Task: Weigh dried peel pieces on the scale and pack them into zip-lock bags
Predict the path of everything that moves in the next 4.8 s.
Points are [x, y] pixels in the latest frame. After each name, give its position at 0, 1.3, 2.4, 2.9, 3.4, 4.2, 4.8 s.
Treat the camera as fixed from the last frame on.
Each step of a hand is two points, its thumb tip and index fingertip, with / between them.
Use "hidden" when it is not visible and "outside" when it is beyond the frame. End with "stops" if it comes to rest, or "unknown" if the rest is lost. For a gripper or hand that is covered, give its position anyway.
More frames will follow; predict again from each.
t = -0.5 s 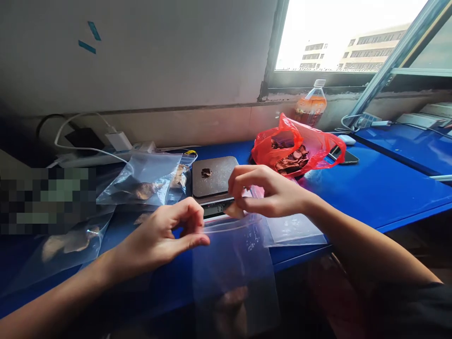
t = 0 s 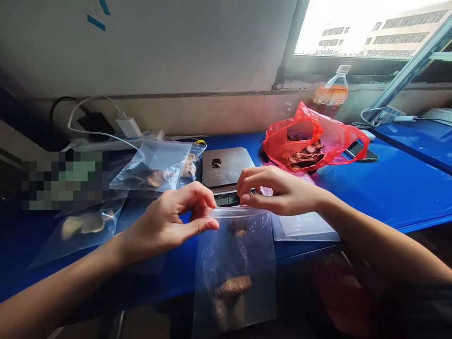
clear zip-lock bag: [235, 271] [236, 284] [229, 257] [200, 219] [220, 209] [241, 269] [242, 270]
tan dried peel piece: [239, 229] [242, 277] [234, 249] [204, 222] [221, 212] [247, 252] [246, 260]
small dark dried peel piece: [217, 162] [214, 164] [229, 227] [198, 207] [213, 197] [237, 239] [235, 249]
left hand: [218, 221]/[210, 212] [221, 225]/[225, 229] [206, 194]/[203, 198] [178, 165]/[157, 144] [187, 167]/[183, 166] [210, 205]/[214, 213] [204, 213]/[205, 227]
right hand: [241, 204]/[245, 211] [216, 166]/[206, 155] [225, 180]/[224, 190] [235, 173]/[228, 168] [248, 162]/[246, 155] [218, 209]/[220, 210] [226, 211]/[230, 216]

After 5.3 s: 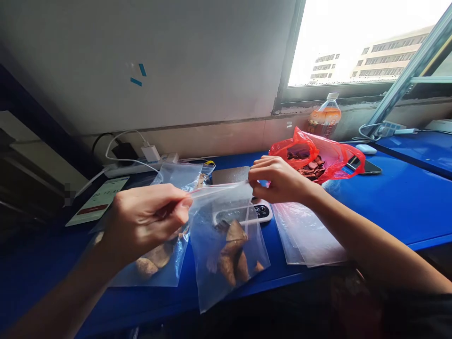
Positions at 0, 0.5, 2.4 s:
clear zip-lock bag: [227, 243] [178, 183] [205, 235]
tan dried peel piece: [236, 234] [184, 189] hidden
left hand: [182, 204]/[186, 213] [137, 158]/[143, 159] [164, 205]/[164, 211]
right hand: [258, 184]/[263, 191] [283, 149]/[277, 154] [254, 190]/[253, 197]

